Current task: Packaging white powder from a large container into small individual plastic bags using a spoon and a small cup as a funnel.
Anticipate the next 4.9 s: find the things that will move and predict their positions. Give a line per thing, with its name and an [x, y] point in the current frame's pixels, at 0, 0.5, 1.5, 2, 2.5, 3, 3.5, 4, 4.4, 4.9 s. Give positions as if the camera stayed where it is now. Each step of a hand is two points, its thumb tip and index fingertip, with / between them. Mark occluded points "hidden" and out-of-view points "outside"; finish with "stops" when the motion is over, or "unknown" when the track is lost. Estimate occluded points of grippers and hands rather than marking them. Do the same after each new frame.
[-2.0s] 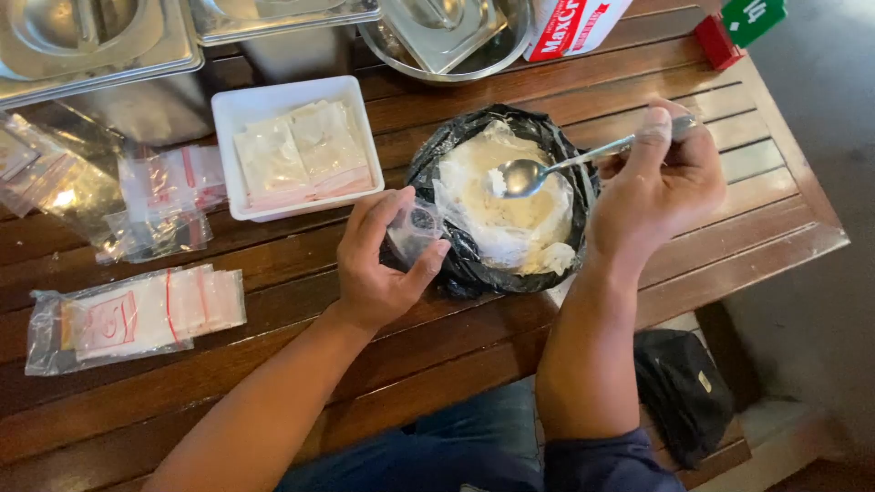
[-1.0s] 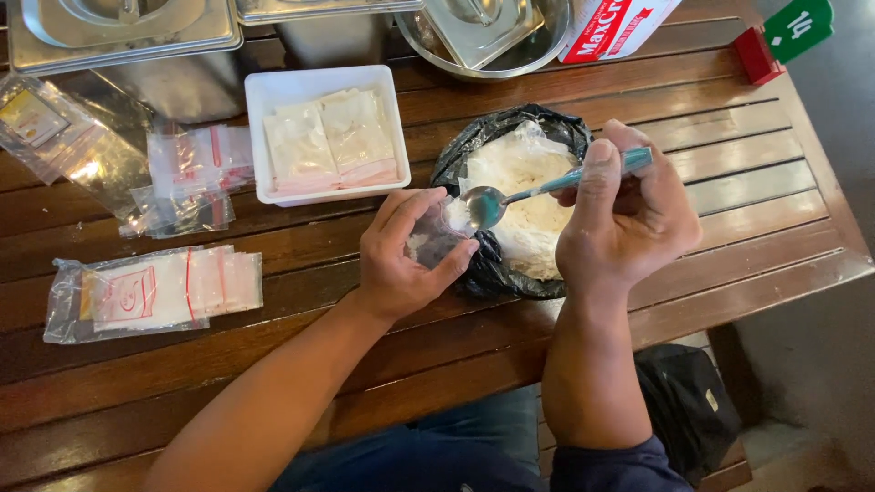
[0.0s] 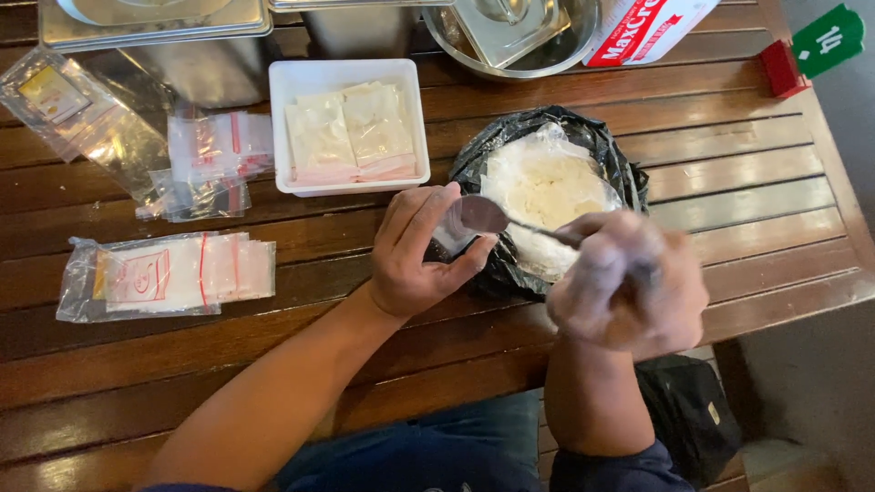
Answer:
metal spoon: [554, 235] [639, 174] [646, 179] [599, 187] [541, 222] [584, 208] [594, 168] [614, 176] [648, 183] [588, 187]
left hand: [492, 235]/[458, 189] [474, 229]/[451, 184] [486, 239]/[464, 189] [486, 240]/[464, 189] [483, 228]/[455, 181] [484, 224]/[455, 178] [478, 223]/[455, 179] [476, 226]/[456, 179] [483, 238]/[467, 188] [483, 237]/[467, 187]
right hand: [591, 249]/[588, 223] [704, 149]/[679, 136] [733, 146]/[720, 137] [685, 158]/[660, 155] [569, 224]/[579, 201] [672, 226]/[661, 205] [655, 136]/[643, 125] [687, 137]/[669, 131] [744, 151]/[711, 154] [673, 155]/[653, 149]

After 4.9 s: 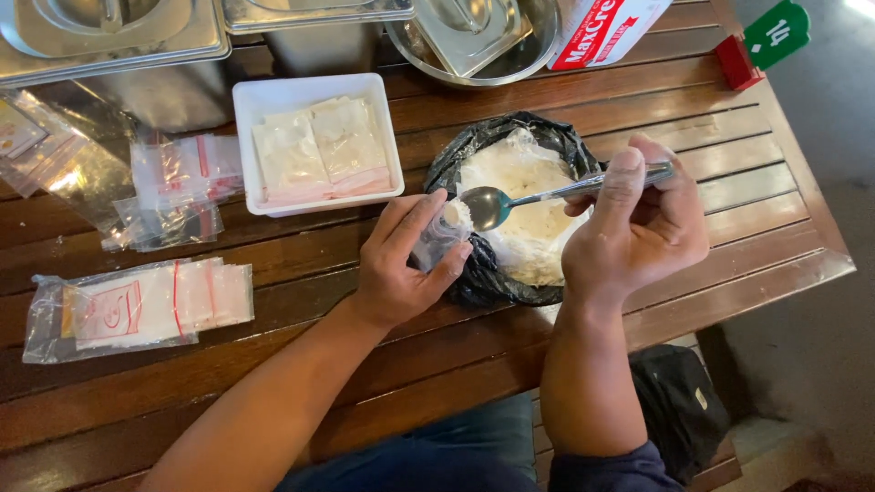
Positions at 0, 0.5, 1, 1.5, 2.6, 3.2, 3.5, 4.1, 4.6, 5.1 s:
metal spoon: [561, 190] [502, 229] [516, 229] [518, 216] [598, 188] stops
small clear zip bag: [440, 234] [428, 234] [433, 235] [443, 248] [441, 253] [331, 253] [273, 277] [304, 278] [327, 257] [294, 279]
left hand: [463, 245]/[443, 196] [458, 232]/[428, 181] [457, 236]/[433, 190] [411, 228]/[417, 196] [416, 236]/[423, 223] [305, 232]/[299, 216] [267, 262]/[266, 262] [323, 290]/[333, 274] [334, 293]/[333, 295] [289, 269]/[294, 274]
right hand: [637, 156]/[619, 151] [538, 243]/[537, 220] [561, 254]/[562, 229] [560, 220]/[557, 203] [648, 164]/[679, 128] [356, 239]/[354, 244] [279, 266]/[279, 266] [299, 258]/[315, 266] [338, 227]/[346, 239] [309, 272]/[314, 275]

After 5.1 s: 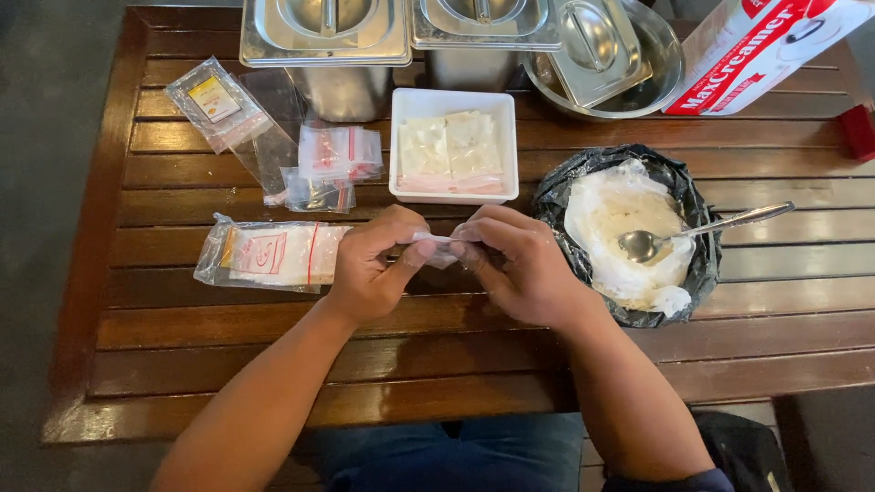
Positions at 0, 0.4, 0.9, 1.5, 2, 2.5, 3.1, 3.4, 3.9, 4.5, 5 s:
small clear zip bag: [437, 249] [443, 246] [443, 251] [437, 249] [446, 262] [440, 154] [424, 148] [422, 148] [420, 147] [411, 157] hidden
left hand: [435, 240]/[435, 246] [440, 239]/[444, 245] [419, 235]/[424, 243] [420, 236]/[416, 247] [419, 263]/[425, 231] [399, 241]/[406, 199] [396, 236]/[404, 195] [404, 235]/[412, 198] [405, 232]/[415, 198] [411, 234]/[416, 200] [372, 207]/[385, 195]
right hand: [453, 244]/[455, 248] [462, 243]/[460, 236] [457, 245]/[461, 247] [462, 242]/[463, 245] [468, 255]/[460, 260] [438, 156]/[434, 153] [428, 165]/[424, 135] [442, 135]/[431, 140] [436, 151]/[434, 152] [425, 155]/[416, 153] [429, 194]/[430, 192]

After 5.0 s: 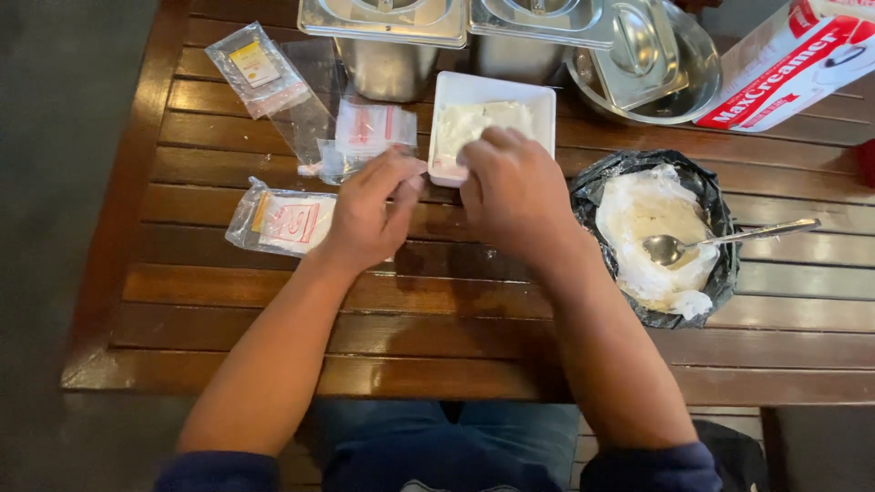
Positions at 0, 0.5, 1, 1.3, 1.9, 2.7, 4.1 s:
small clear zip bag: hidden hidden [366, 226] [370, 224] [448, 238] [464, 214] [468, 234]
left hand: [418, 181]/[432, 171] [363, 252]/[383, 192] [361, 260]/[379, 211] [373, 258]/[389, 207] [463, 269]/[467, 208] [467, 218]/[469, 231] [486, 269]/[476, 200]
right hand: [471, 176]/[471, 174] [446, 279]/[444, 268] [447, 286]/[437, 263] [448, 283]/[439, 260] [473, 235]/[466, 240] [467, 239]/[475, 245] [482, 236]/[490, 226]

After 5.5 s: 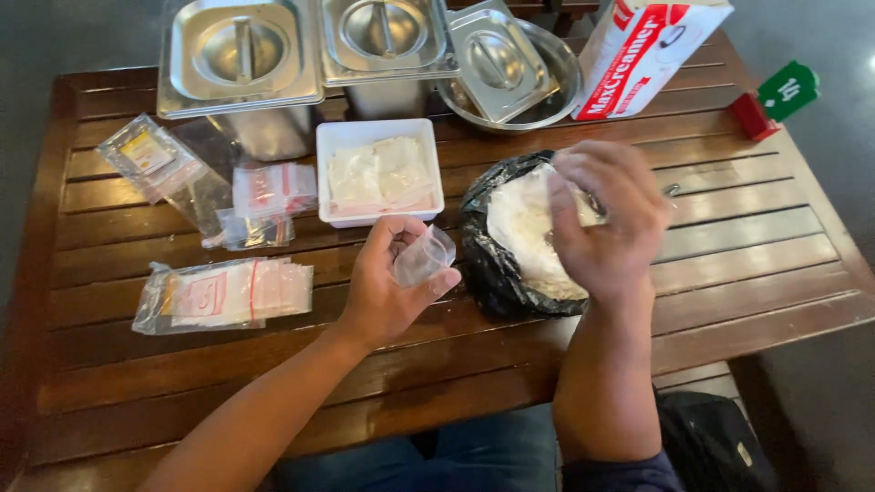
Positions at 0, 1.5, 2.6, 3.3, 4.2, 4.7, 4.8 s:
metal spoon: [667, 191] [584, 174] [612, 189] [599, 184] [601, 185] [590, 179] [585, 177]
small clear zip bag: [422, 257] [463, 245] stops
left hand: [457, 272]/[422, 230] [493, 258]/[460, 219] [494, 261]/[465, 221] stops
right hand: [546, 173]/[554, 173] [608, 154]/[607, 160] [651, 164]/[667, 154] [631, 158]/[635, 154] [632, 162]/[634, 162] [610, 154]/[616, 157] [602, 157]/[609, 157]

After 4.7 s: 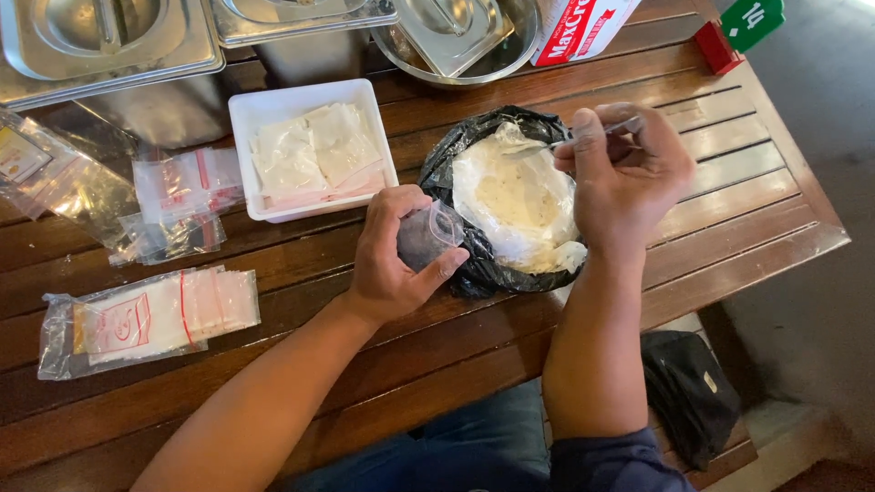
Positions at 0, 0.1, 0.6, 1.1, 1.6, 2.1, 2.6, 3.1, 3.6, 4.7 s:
metal spoon: [566, 142] [559, 140] [562, 158] [563, 148] [584, 132] [566, 145] [565, 162] [570, 161] [590, 158] [615, 159]
right hand: [586, 109]/[592, 112] [576, 113]/[583, 113] [595, 111]/[590, 119] [592, 111]/[587, 118] [620, 106]/[618, 106] [573, 121]/[575, 115] [593, 124]/[580, 129] [605, 110]/[586, 115] [638, 118]/[616, 108] [684, 120]/[661, 108]

